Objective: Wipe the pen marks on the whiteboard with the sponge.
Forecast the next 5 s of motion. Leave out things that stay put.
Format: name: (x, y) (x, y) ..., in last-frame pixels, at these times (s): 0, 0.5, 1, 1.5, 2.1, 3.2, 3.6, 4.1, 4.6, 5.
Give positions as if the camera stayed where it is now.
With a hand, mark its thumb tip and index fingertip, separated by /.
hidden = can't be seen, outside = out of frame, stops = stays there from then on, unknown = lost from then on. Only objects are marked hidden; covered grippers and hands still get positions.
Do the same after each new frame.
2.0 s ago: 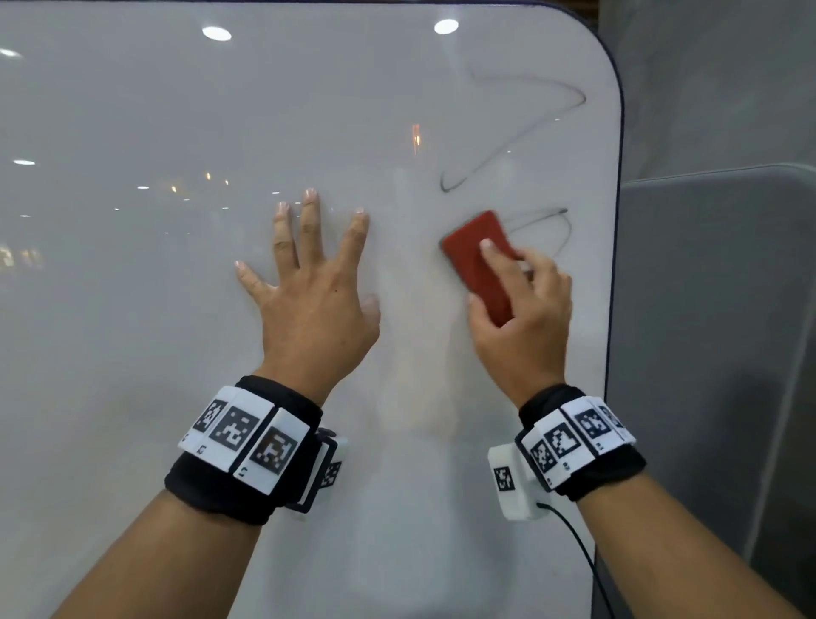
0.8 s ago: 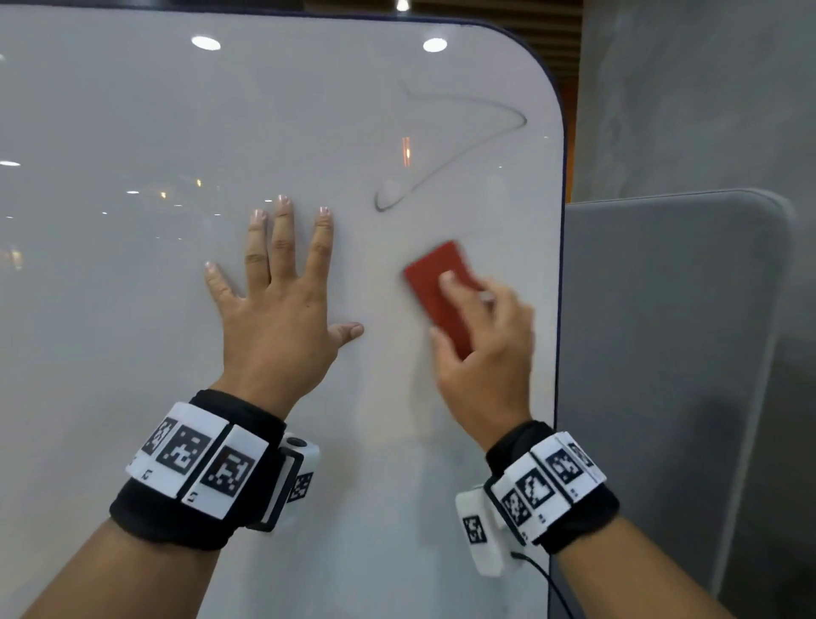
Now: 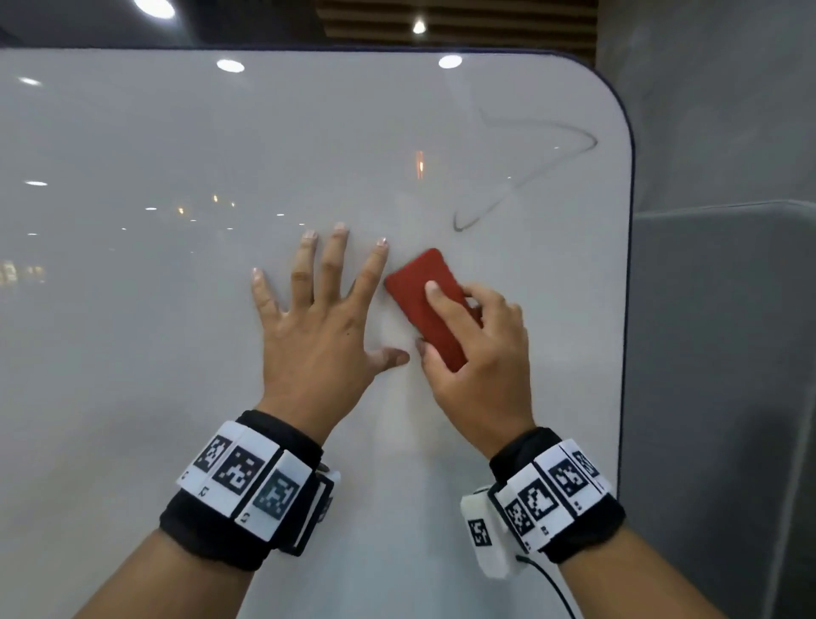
red sponge eraser: (433, 306) (362, 301) (366, 262) (389, 224) (446, 269) (470, 264) (483, 254) (460, 222) (432, 155) (467, 230)
left hand: (405, 358)/(374, 245) (365, 344)/(328, 256) (357, 303)/(358, 247) (373, 274)/(380, 213) (410, 301)/(447, 250) (439, 301)/(474, 245) (457, 293)/(491, 236) (432, 263)/(461, 202) (415, 206)/(419, 139) (446, 262)/(482, 216)
right hand: (426, 341)/(436, 285) (379, 337)/(366, 283) (460, 318)/(523, 252) (463, 330)/(525, 262) (485, 308)/(557, 229) (485, 334)/(558, 247) (489, 337)/(564, 248) (487, 340)/(562, 250) (490, 339)/(561, 252) (487, 332)/(552, 251)

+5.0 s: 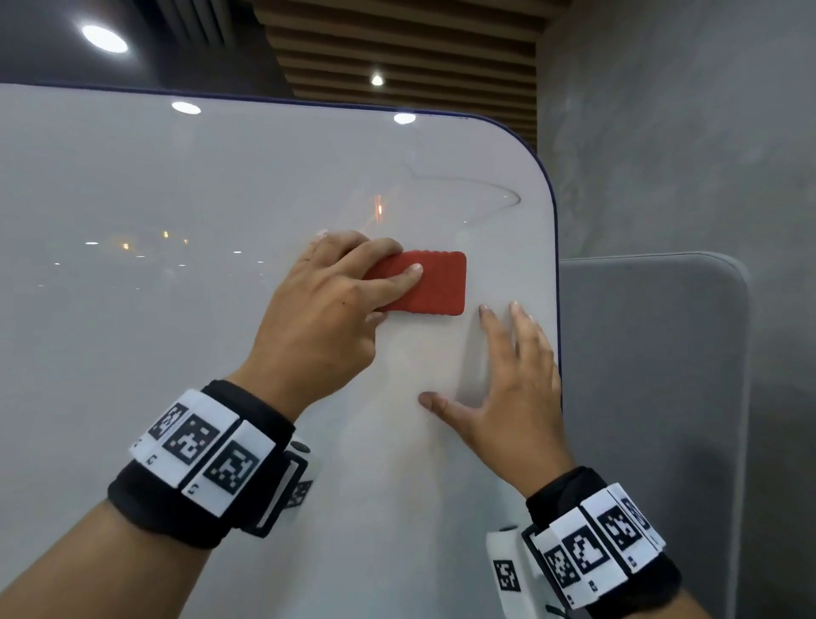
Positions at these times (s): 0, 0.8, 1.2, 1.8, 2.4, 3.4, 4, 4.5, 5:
red sponge eraser: (396, 281) (372, 241) (402, 226) (389, 283) (466, 276) (470, 205) (380, 283) (466, 346) (379, 499)
left hand: (375, 314)/(411, 267) (370, 309)/(289, 201) (367, 319)/(289, 209) (363, 329)/(288, 214) (360, 334)/(291, 228) (354, 340)/(292, 239) (289, 392)/(239, 275) (230, 442)/(179, 326) (170, 515)/(131, 397)
right hand: (420, 389)/(485, 303) (362, 282)/(388, 222) (389, 266)/(416, 209) (385, 322)/(402, 266) (452, 309)/(480, 261) (445, 236)/(478, 171) (384, 321)/(381, 253) (435, 378)/(466, 331) (339, 530)/(374, 482)

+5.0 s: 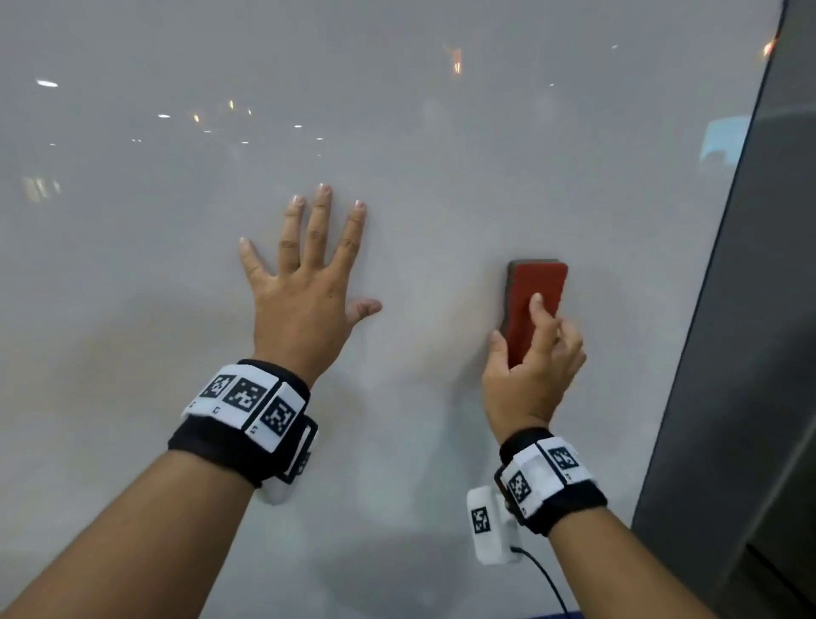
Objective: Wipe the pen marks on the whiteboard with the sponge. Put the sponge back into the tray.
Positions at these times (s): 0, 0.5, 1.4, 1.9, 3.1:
red sponge eraser: (533, 313) (285, 379) outside outside outside
left hand: (379, 305)/(353, 209) (260, 407)/(273, 348) outside outside outside
right hand: (494, 335)/(532, 298) (302, 414)/(304, 346) outside outside outside

